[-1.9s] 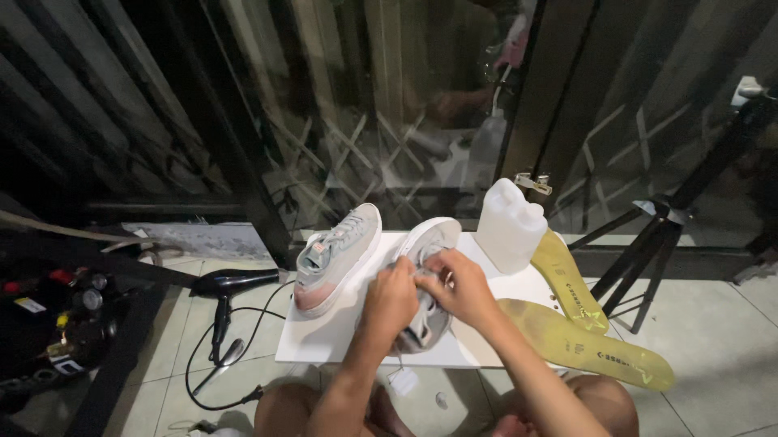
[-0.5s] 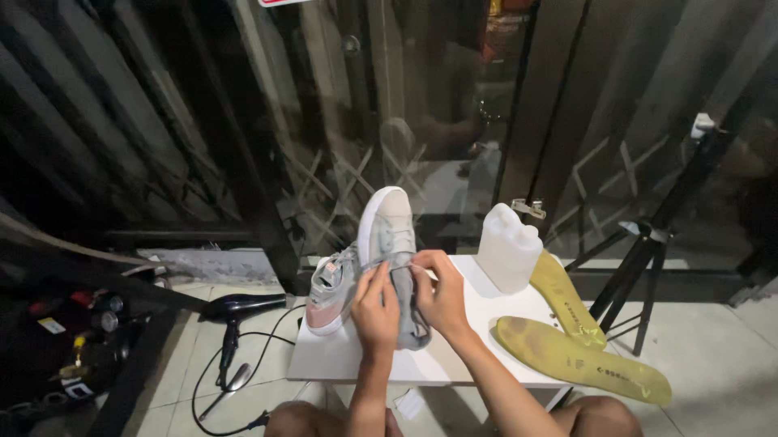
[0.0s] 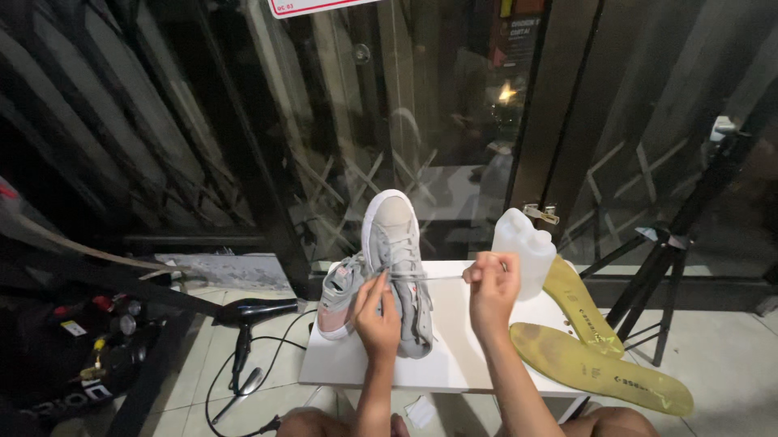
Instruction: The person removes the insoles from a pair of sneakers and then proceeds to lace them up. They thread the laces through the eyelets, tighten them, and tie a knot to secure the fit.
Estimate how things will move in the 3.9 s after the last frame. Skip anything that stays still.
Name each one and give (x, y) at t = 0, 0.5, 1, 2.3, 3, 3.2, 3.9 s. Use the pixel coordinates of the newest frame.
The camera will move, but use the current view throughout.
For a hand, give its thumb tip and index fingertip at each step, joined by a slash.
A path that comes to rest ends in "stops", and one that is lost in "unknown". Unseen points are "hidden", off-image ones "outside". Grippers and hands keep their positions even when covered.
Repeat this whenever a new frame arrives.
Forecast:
grey and pink sneaker with loose laces: (396, 269) (386, 259) (383, 266) (402, 263) (422, 261) (424, 261) (432, 258)
left hand: (383, 293)/(385, 278) (382, 292)/(382, 275) (374, 292)/(374, 275) (395, 297)/(393, 286) (418, 293)/(424, 295) (418, 288)/(421, 286) (435, 280)/(434, 270)
right hand: (479, 266)/(482, 271) (387, 285)/(390, 281) (448, 274)/(445, 280) (412, 305)/(414, 299) (446, 299)/(451, 303) (447, 300)/(453, 302) (449, 293)/(453, 299)

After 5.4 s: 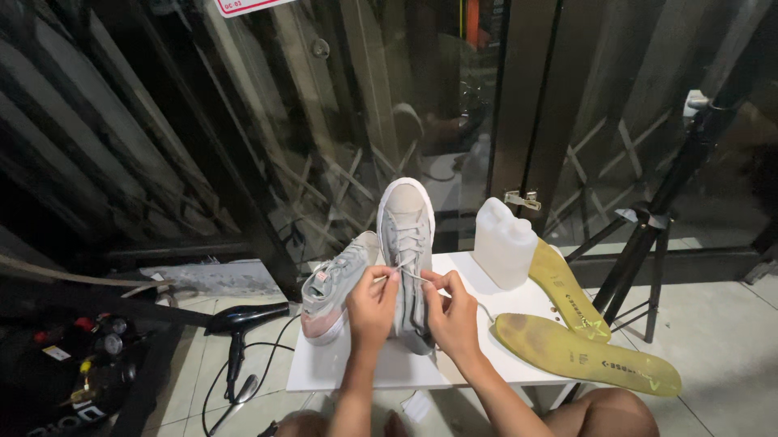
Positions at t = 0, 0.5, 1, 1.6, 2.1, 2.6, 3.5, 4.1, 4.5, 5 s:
grey and pink sneaker with loose laces: (407, 259) (397, 261) (422, 277) (439, 275) (448, 284) (431, 285) (413, 269) (415, 270) (415, 286) (408, 292)
left hand: (396, 283)/(395, 280) (386, 287)/(384, 275) (397, 306)/(405, 295) (416, 343)/(413, 335) (435, 381)/(429, 367) (420, 358)/(417, 351) (378, 304)/(374, 287) (381, 335)/(390, 328) (370, 307)/(378, 298) (378, 313)/(381, 324)
right hand: (430, 293)/(433, 298) (444, 283)/(446, 288) (460, 258)/(454, 245) (482, 255)/(458, 258) (493, 272)/(473, 271) (474, 265)/(455, 262) (445, 267)/(446, 279) (448, 255)/(438, 247) (433, 261)/(442, 279) (436, 268)/(440, 266)

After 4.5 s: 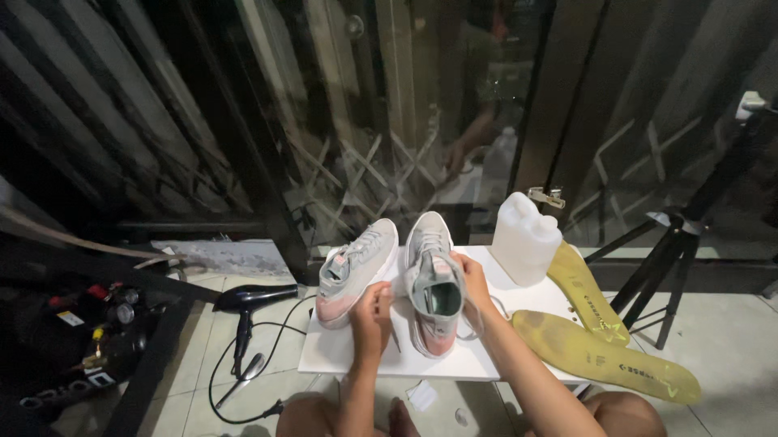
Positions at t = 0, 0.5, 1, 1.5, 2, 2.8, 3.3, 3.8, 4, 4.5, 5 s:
grey and pink sneaker: (355, 271) (355, 271) (355, 271) (355, 271) (360, 272) (368, 273) (365, 274) (366, 272) (365, 275) (366, 282) (366, 282)
left hand: (386, 302)/(393, 294) (395, 310)/(397, 321) (386, 312)/(393, 298) (394, 311)/(403, 308) (359, 310)/(307, 300) (374, 316)/(348, 297) (376, 317)/(343, 296) (376, 318)/(345, 297) (372, 318)/(343, 296) (463, 348)/(410, 308) (457, 346)/(412, 311)
right hand: (450, 260)/(459, 279) (453, 267)/(456, 265) (451, 271)/(449, 263) (451, 271)/(446, 265) (455, 273)/(447, 269) (458, 274)/(449, 270) (493, 284)/(486, 283) (549, 293)/(526, 292) (561, 290)/(519, 285) (586, 313)/(533, 289) (582, 313)/(533, 289)

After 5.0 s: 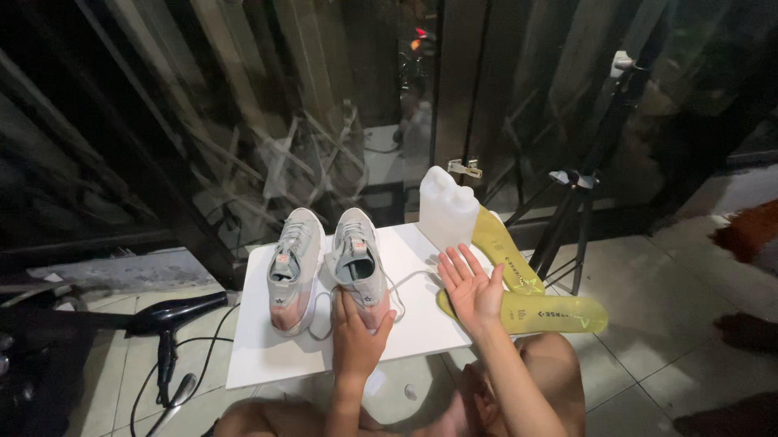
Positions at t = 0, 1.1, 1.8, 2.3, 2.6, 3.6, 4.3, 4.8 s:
yellow insole: (529, 312) (529, 312) (529, 312) (529, 312) (529, 312) (498, 332) (441, 312) (437, 315)
bundle of black shoelaces: hidden (407, 344) (420, 326) (427, 288) (398, 310) (483, 309) (454, 277) (393, 309)
left hand: (394, 321)/(345, 294) (423, 366)/(358, 301) (424, 290)/(429, 272) (431, 305)/(404, 276) (411, 283)/(413, 278) (466, 298)/(441, 272) (431, 288)/(423, 258) (419, 317)/(434, 296)
right hand: (505, 269)/(461, 253) (402, 290)/(410, 310) (433, 270)/(410, 273) (442, 264)/(437, 289) (407, 291)/(400, 284) (511, 252)/(494, 273) (465, 254)/(453, 248) (418, 298)/(414, 293)

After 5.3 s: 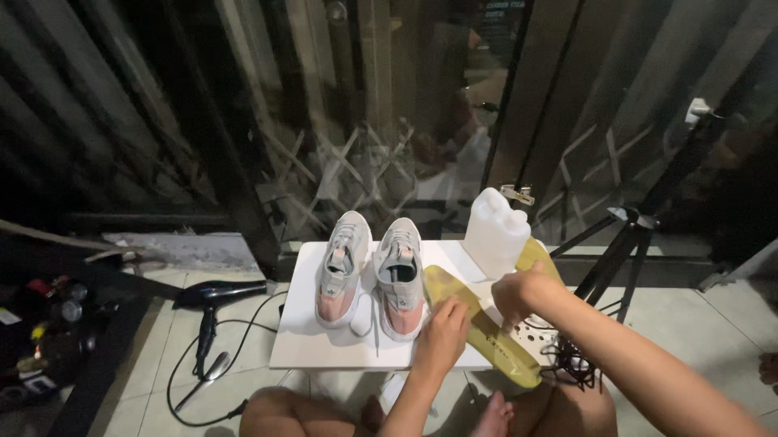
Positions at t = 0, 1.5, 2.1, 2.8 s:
grey and pink sneaker: (342, 268) (331, 261) (300, 261) (315, 280)
left hand: (466, 325)/(465, 321) (324, 298)/(323, 303) (275, 324)/(293, 301) (312, 315)/(321, 298)
right hand: (502, 345)/(516, 316) (400, 305)/(407, 288) (342, 339)/(347, 300) (365, 321)/(345, 306)

